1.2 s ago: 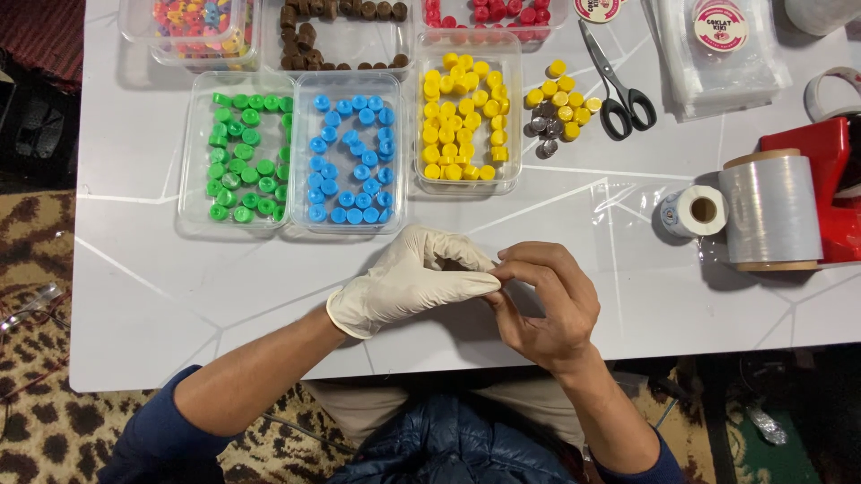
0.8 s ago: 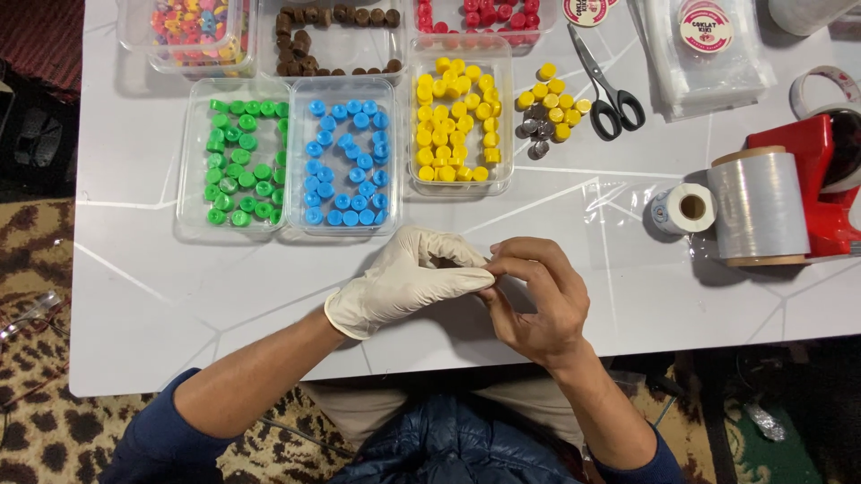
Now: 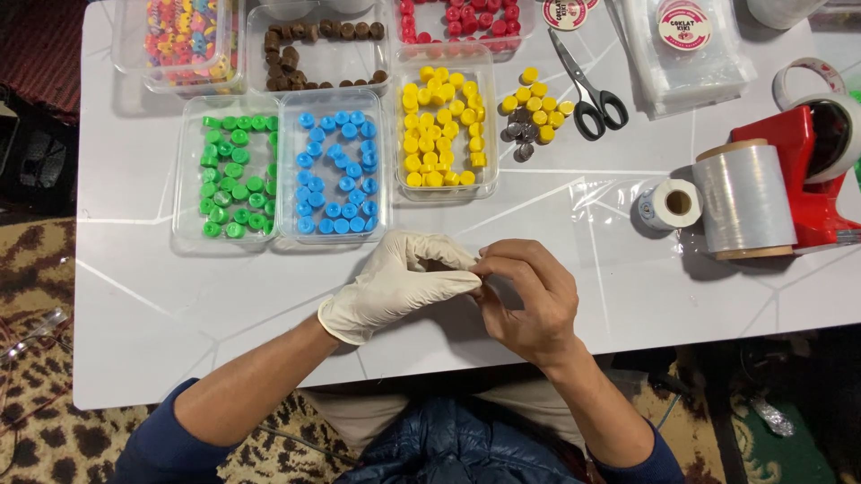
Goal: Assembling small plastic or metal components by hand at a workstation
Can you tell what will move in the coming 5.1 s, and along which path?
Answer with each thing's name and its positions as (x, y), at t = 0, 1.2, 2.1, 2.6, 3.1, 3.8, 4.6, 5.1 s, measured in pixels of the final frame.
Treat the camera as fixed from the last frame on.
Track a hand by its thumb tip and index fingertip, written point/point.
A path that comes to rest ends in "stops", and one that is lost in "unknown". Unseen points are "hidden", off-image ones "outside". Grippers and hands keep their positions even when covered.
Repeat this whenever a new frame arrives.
small brown wrapped chocolate piece: (478, 269) (477, 263) (473, 262) (551, 168) (529, 153) (532, 151) stops
left hand: (484, 287)/(483, 274) (480, 266)/(474, 269) (480, 272)/(473, 257) (477, 282)/(483, 263) (478, 291)/(486, 274) (478, 292)/(485, 277) (481, 295)/(488, 274) (549, 340)/(582, 268)
right hand: (470, 266)/(474, 266) (476, 258)/(473, 259) (471, 263)/(471, 255) (554, 172)/(557, 167) (545, 148)/(539, 146) (504, 156)/(501, 149) (566, 134)/(554, 121) (671, 213)/(682, 201)

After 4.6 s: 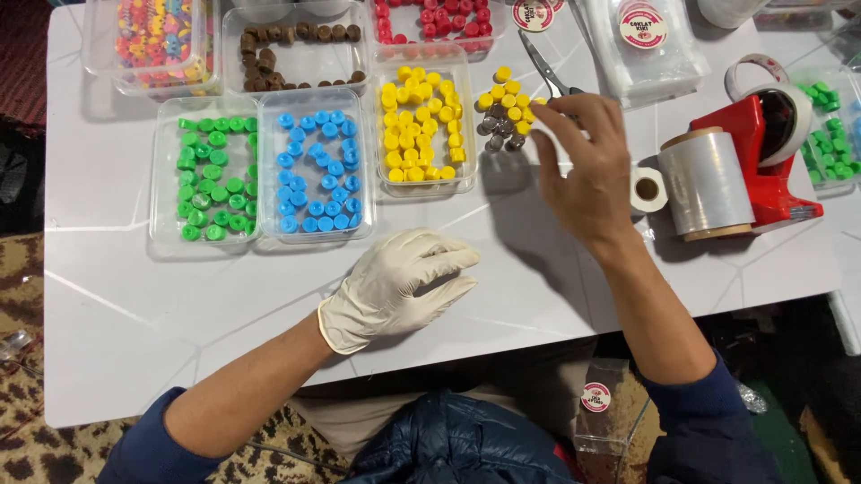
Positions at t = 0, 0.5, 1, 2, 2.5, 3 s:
small white label roll: (644, 191) (644, 191) (644, 191) (604, 202) (595, 204) (583, 206)
left hand: (471, 284)/(477, 262) (538, 325)/(565, 253) (566, 318)/(589, 229) (529, 329)/(550, 242) (518, 333)/(538, 244) (511, 332)/(528, 246)
right hand: (544, 126)/(532, 114) (645, 197)/(654, 185) (681, 191)/(693, 164) (673, 203)/(723, 175) (680, 200)/(724, 179) (703, 194)/(730, 182)

